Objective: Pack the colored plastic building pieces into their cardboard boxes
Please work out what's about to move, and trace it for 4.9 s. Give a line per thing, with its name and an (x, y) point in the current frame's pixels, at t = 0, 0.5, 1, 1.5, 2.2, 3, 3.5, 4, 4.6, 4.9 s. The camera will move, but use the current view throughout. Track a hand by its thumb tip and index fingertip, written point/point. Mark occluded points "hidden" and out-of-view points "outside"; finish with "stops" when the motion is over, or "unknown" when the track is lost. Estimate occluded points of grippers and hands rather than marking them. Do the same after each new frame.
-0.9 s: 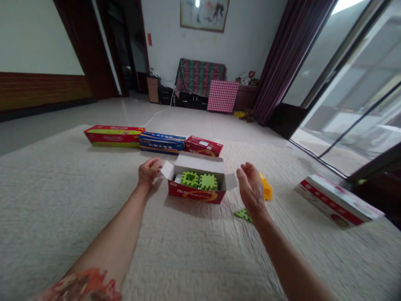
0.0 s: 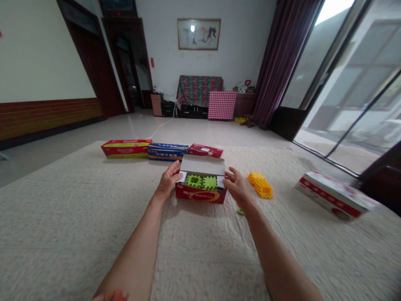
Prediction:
green triangular building piece: (241, 212) (241, 212) (241, 212) (241, 212) (243, 191) hidden hidden hidden hidden hidden
left hand: (183, 174)/(180, 161) (184, 174)/(183, 168) (184, 171)/(183, 168) (181, 168)/(177, 163) (182, 166)/(180, 163) (184, 169)/(180, 157) (178, 172)/(180, 163) (180, 170)/(183, 169) stops
right hand: (223, 180)/(226, 167) (224, 174)/(222, 170) (227, 170)/(225, 169) (251, 209)/(246, 201) (245, 196)/(243, 191) (222, 167)/(229, 160) (226, 168)/(222, 169) (221, 176)/(219, 175) stops

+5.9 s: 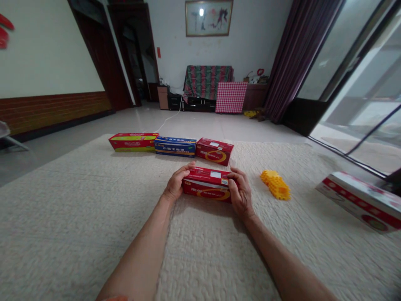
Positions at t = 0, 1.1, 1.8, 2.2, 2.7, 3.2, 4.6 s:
red cardboard box with yellow swoosh: (207, 184) (208, 183) (204, 179) (210, 181) (265, 152) (259, 151) (255, 152)
left hand: (189, 172)/(194, 168) (189, 172)/(191, 163) (177, 163)/(178, 163) (179, 164)/(179, 164) (183, 166)/(182, 166) (185, 167)/(184, 167) unknown
right hand: (231, 181)/(228, 177) (233, 182)/(228, 178) (209, 188)/(211, 175) (215, 186)/(214, 173) (269, 153)/(264, 143) (265, 150)/(260, 142) outside

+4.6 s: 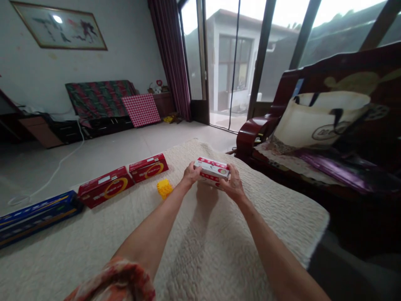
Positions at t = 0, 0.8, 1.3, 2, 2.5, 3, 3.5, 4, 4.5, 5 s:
white and red cardboard box: (212, 171) outside outside outside outside (71, 297) (72, 296) (73, 296) (86, 276) (77, 245)
right hand: (221, 179)/(225, 165) (135, 263)/(133, 229) (138, 255)/(132, 228) (129, 248)/(126, 238) (128, 218)/(134, 209) (134, 217)/(138, 209) (135, 233)/(132, 217) (153, 223)/(153, 221) (151, 234)/(142, 216) (139, 224)/(126, 210)

